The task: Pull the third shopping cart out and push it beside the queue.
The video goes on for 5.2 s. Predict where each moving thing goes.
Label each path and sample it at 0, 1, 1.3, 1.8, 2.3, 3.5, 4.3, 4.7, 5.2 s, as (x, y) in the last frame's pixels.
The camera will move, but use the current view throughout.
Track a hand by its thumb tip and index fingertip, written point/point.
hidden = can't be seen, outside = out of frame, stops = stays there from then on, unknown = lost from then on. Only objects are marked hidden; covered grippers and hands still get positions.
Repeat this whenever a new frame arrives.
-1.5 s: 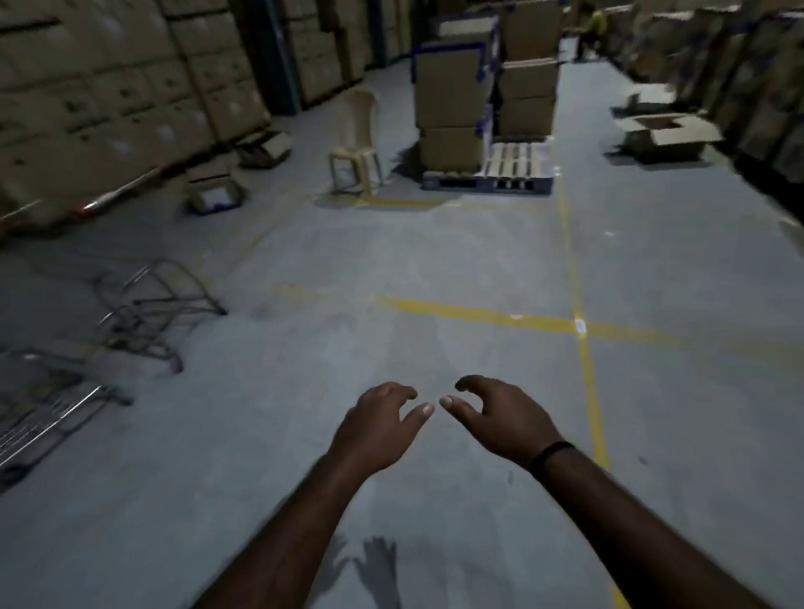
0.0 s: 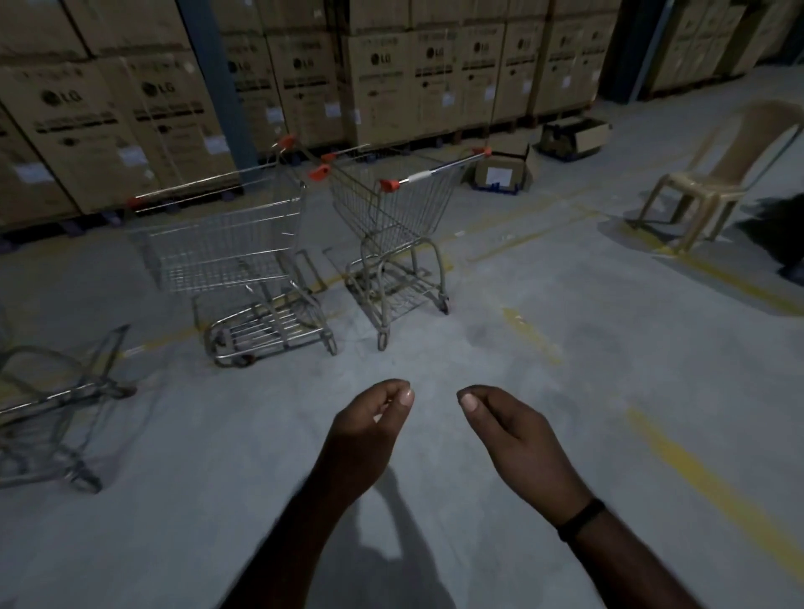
metal shopping cart with orange handle ends: (396, 226) (396, 226) (396, 226) (409, 145) (425, 144) (518, 167) (562, 181) (576, 197) (603, 234)
left hand: (407, 395)/(414, 392) (448, 180)/(445, 186) (432, 160)/(430, 166) (425, 163)/(418, 179) (427, 174)/(426, 190) (547, 196)/(558, 214) (605, 198)/(613, 221) (615, 214)/(627, 234) (642, 247)/(658, 268)
right hand: (468, 399)/(455, 404) (471, 186)/(470, 189) (462, 168)/(462, 169) (435, 158)/(435, 159) (445, 164)/(450, 173) (563, 178)/(546, 196) (596, 191)/(576, 200) (606, 201)/(582, 213) (627, 235)/(598, 245)

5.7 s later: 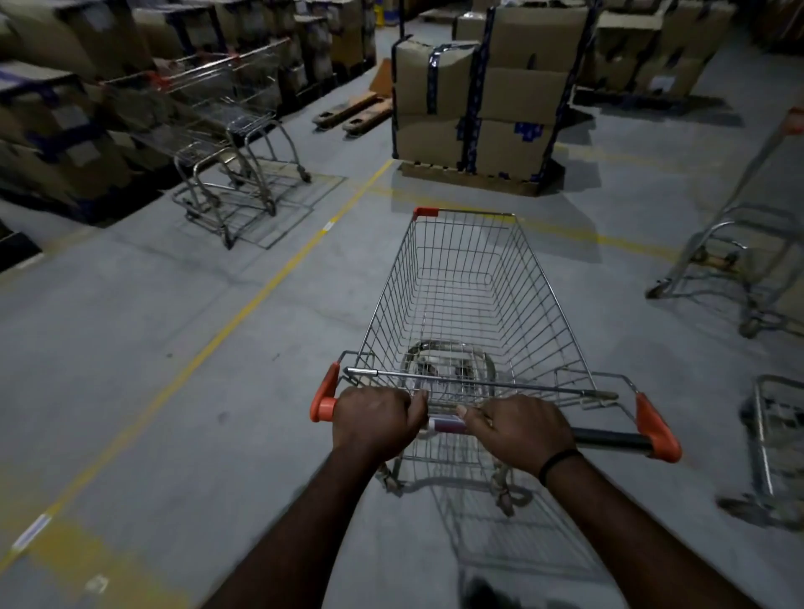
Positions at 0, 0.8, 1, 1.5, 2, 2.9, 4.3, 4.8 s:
metal shopping cart with orange handle ends: (459, 326) (376, 216) (358, 201) (293, 162) (236, 124) (195, 87) (90, 62) (86, 59)
left hand: (425, 391)/(393, 411) (364, 277)/(348, 306) (361, 261)/(339, 290) (312, 214)/(290, 242) (265, 173)/(247, 197) (206, 125)/(197, 155) (103, 101)/(101, 127) (103, 99)/(101, 123)
right hand: (458, 406)/(484, 416) (396, 278)/(427, 285) (380, 260)/(405, 268) (325, 207)/(346, 216) (274, 168)/(299, 170) (222, 125)/(236, 138) (119, 99)/(134, 108) (118, 95)/(135, 103)

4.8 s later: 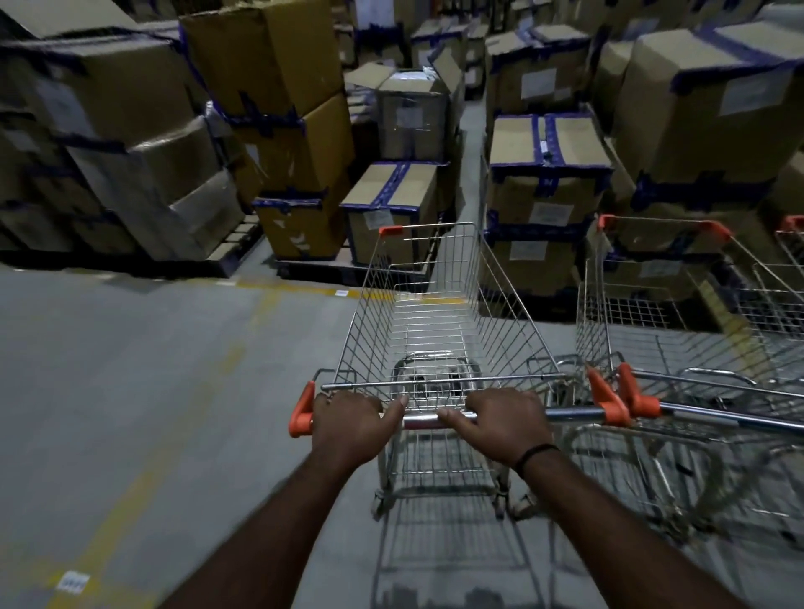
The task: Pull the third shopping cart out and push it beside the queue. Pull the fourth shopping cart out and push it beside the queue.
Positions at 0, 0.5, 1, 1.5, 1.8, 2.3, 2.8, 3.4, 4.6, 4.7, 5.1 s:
metal shopping cart with orange handle ends: (433, 333) (447, 341) (419, 414) stops
left hand: (403, 398)/(372, 416) (350, 471)/(335, 446) outside unknown
right hand: (443, 409)/(479, 422) (358, 457)/(373, 445) outside unknown

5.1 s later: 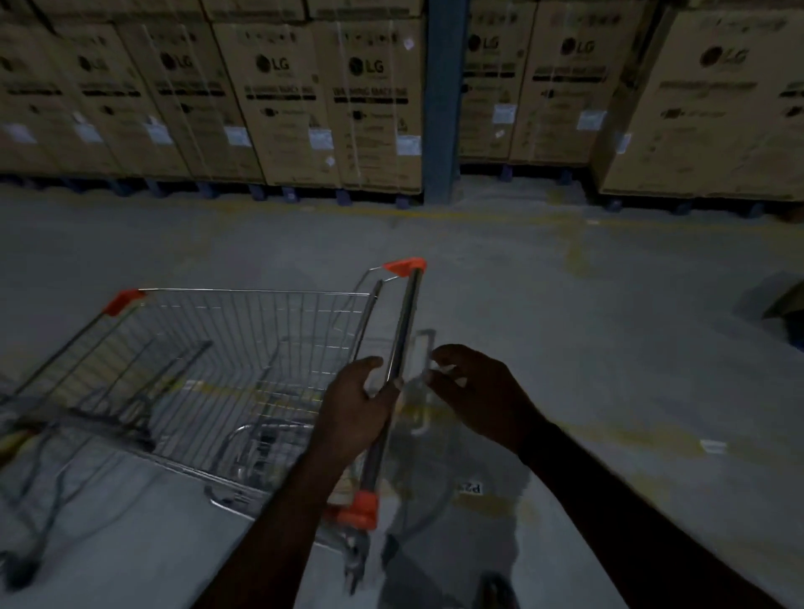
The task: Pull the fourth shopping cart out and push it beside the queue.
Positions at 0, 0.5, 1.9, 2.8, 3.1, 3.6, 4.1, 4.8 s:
metal shopping cart with orange handle ends: (232, 396) (251, 402) (235, 433) outside outside outside hidden hidden
left hand: (401, 381)/(385, 363) (405, 352)/(396, 342) (432, 347)/(406, 401) (444, 535)/outside outside outside unknown
right hand: (423, 373)/(428, 354) (383, 334)/(396, 341) (410, 356)/(405, 352) (447, 541)/(392, 496) outside outside unknown

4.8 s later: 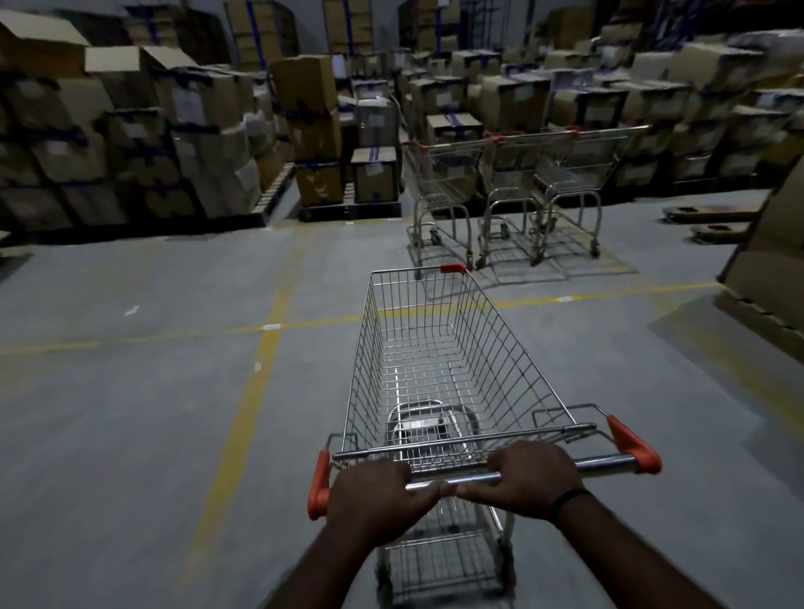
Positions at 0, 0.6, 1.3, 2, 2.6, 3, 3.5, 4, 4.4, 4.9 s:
metal shopping cart with orange handle ends: (427, 383) (395, 268) (402, 195) (371, 167) (373, 147) (367, 138) (350, 132) (354, 131) (363, 129) (370, 127)
left hand: (453, 486)/(397, 490) (415, 327)/(382, 345) (406, 246)/(378, 263) (378, 203)/(360, 215) (376, 178)/(359, 189) (368, 168)/(353, 177) (351, 157)/(339, 168) (356, 153)/(345, 164) (363, 151)/(350, 162) (369, 148)/(356, 159)
right hand: (457, 497)/(504, 478) (415, 329)/(453, 332) (408, 243)/(431, 255) (376, 199)/(399, 211) (375, 175)/(395, 186) (367, 164)/(385, 175) (350, 152)/(367, 165) (355, 150)/(372, 160) (362, 149)/(379, 160) (368, 148)/(384, 158)

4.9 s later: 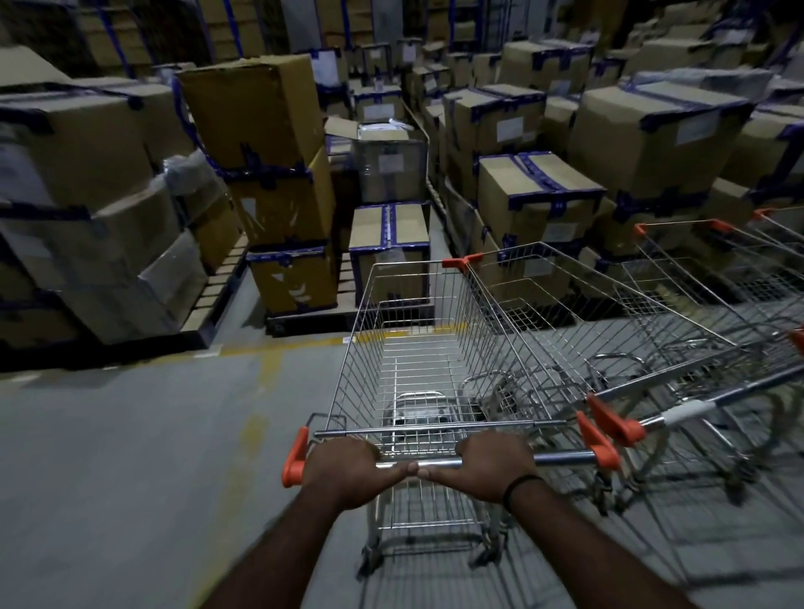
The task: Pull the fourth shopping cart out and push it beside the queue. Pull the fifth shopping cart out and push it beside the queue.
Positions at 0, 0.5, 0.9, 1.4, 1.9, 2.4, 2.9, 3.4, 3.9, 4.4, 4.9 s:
metal shopping cart with orange handle ends: (423, 373) (443, 381) (461, 401) (424, 576) hidden hidden hidden hidden hidden hidden hidden
left hand: (419, 466)/(366, 473) (418, 463)/(375, 460) (389, 469)/(363, 475) outside unknown
right hand: (418, 475)/(470, 468) (420, 472)/(461, 468) (396, 474)/(421, 455) outside unknown

